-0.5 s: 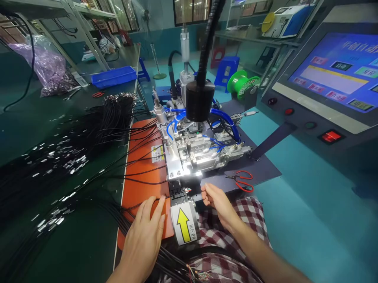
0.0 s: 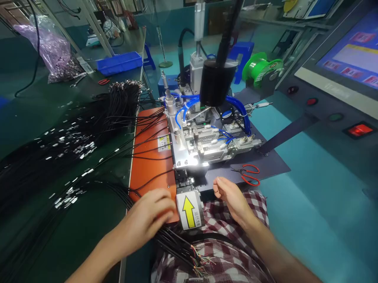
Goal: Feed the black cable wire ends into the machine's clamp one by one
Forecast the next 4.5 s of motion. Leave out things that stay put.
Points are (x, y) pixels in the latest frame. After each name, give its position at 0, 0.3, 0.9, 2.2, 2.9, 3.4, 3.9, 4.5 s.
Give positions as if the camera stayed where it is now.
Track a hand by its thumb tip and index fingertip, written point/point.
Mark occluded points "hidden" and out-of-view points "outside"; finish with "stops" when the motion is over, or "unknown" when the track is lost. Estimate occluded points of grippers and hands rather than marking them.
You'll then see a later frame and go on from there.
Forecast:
black cable with stripped wire ends: (146, 216) (145, 209) (151, 202) stops
left hand: (172, 209)/(178, 211) (174, 204)/(179, 207) (193, 189)/(201, 193) (196, 192)/(194, 197) (195, 192)/(193, 196) (193, 191)/(194, 203) (194, 188)/(191, 200) (194, 190)/(192, 193)
right hand: (216, 177)/(214, 184) (210, 181)/(208, 192) (205, 187)/(204, 197) (200, 190)/(201, 199) (201, 189)/(202, 194) (200, 188)/(199, 190) (198, 195)/(197, 201) (193, 192)/(195, 200)

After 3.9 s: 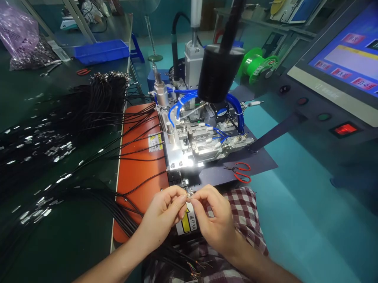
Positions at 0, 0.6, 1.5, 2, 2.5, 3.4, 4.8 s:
left hand: (190, 193)/(187, 206) (190, 195)/(188, 199) (188, 201)/(189, 205) (194, 204)/(194, 212) (191, 200)/(188, 202) (189, 196)/(190, 199) (186, 192)/(182, 201)
right hand: (195, 201)/(194, 207) (188, 197)/(191, 205) (194, 205)/(194, 210) (191, 196)/(196, 202) (191, 190)/(196, 197) (187, 201)/(192, 214) (185, 200)/(191, 214)

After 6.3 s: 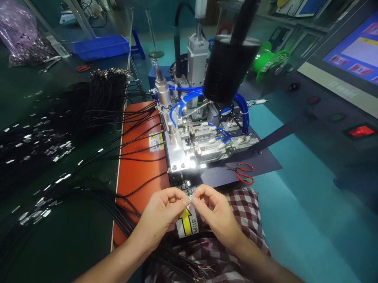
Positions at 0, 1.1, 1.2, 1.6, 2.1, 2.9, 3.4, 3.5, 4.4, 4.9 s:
black cable with stripped wire ends: (141, 216) (143, 218) (143, 217) (145, 218) (146, 217) (143, 217) (143, 217) (143, 217) (148, 222) (146, 220)
left hand: (191, 196)/(187, 206) (194, 200)/(193, 204) (193, 201)/(193, 205) (197, 207)/(194, 207) (199, 209)/(195, 211) (194, 201)/(192, 205) (192, 201)/(188, 206) (191, 200)/(188, 206) (194, 212)/(195, 217) (196, 210)/(193, 215)
right hand: (193, 197)/(195, 202) (198, 202)/(198, 206) (198, 203)/(197, 206) (200, 197)/(201, 203) (197, 204)/(202, 207) (194, 197)/(198, 203) (198, 200)/(198, 203) (198, 203)/(197, 204) (203, 209)/(205, 214) (201, 201)/(199, 205)

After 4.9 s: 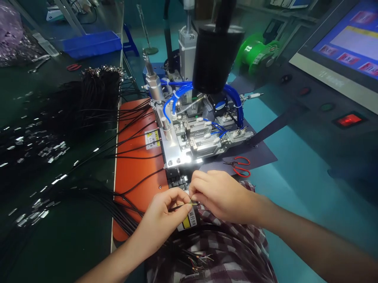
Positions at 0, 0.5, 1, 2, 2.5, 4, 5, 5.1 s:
black cable with stripped wire ends: (142, 215) (141, 213) (140, 213) (141, 214) (142, 213) (136, 209) stops
left hand: (192, 203)/(189, 208) (191, 199)/(189, 203) (191, 200)/(190, 203) (194, 205)/(191, 209) (194, 204)/(191, 209) (182, 187)/(182, 193) (185, 189)/(182, 197) (185, 189)/(182, 197)
right hand: (197, 195)/(195, 198) (193, 194)/(194, 198) (194, 197)/(197, 201) (193, 197)/(195, 200) (192, 195)/(192, 198) (182, 197)/(184, 204) (186, 188)/(189, 194) (186, 189)/(190, 194)

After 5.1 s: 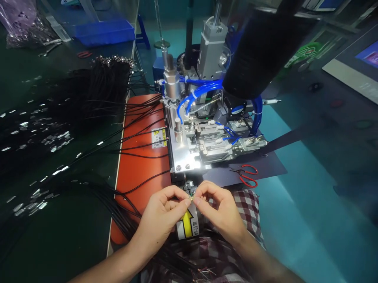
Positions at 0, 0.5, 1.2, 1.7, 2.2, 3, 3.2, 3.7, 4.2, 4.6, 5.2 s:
left hand: (193, 198)/(188, 205) (188, 200)/(185, 208) (192, 199)/(187, 208) (194, 198)/(188, 207) (192, 198)/(189, 208) (195, 201)/(191, 206) (196, 201)/(192, 207) (198, 205)/(192, 208) (198, 205)/(192, 208) (201, 217)/(192, 217) (200, 211)/(190, 215)
right hand: (194, 198)/(198, 204) (192, 198)/(197, 205) (195, 199)/(197, 204) (194, 198)/(194, 201) (193, 198)/(196, 203) (199, 200)/(199, 207) (197, 198)/(198, 203) (197, 201)/(199, 204) (197, 200)/(201, 205) (199, 207)/(202, 210) (200, 201)/(201, 207)

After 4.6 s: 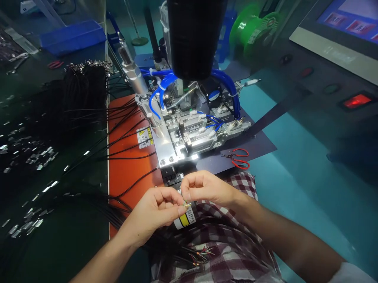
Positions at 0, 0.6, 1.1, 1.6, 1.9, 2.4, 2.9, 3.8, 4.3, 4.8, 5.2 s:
left hand: (188, 207)/(182, 208) (187, 201)/(178, 206) (184, 196)/(178, 203) (179, 191)/(176, 200) (180, 191)/(177, 199) (178, 188)/(175, 194) (172, 185)/(174, 186) (169, 186)/(181, 176) (168, 187)/(181, 177) (170, 186)/(181, 176) (171, 187)/(180, 176)
right hand: (183, 197)/(187, 200) (186, 192)/(187, 197) (184, 192)/(189, 199) (183, 194)/(182, 192) (185, 191)/(185, 197) (183, 190)/(186, 196) (185, 177)/(189, 182) stops

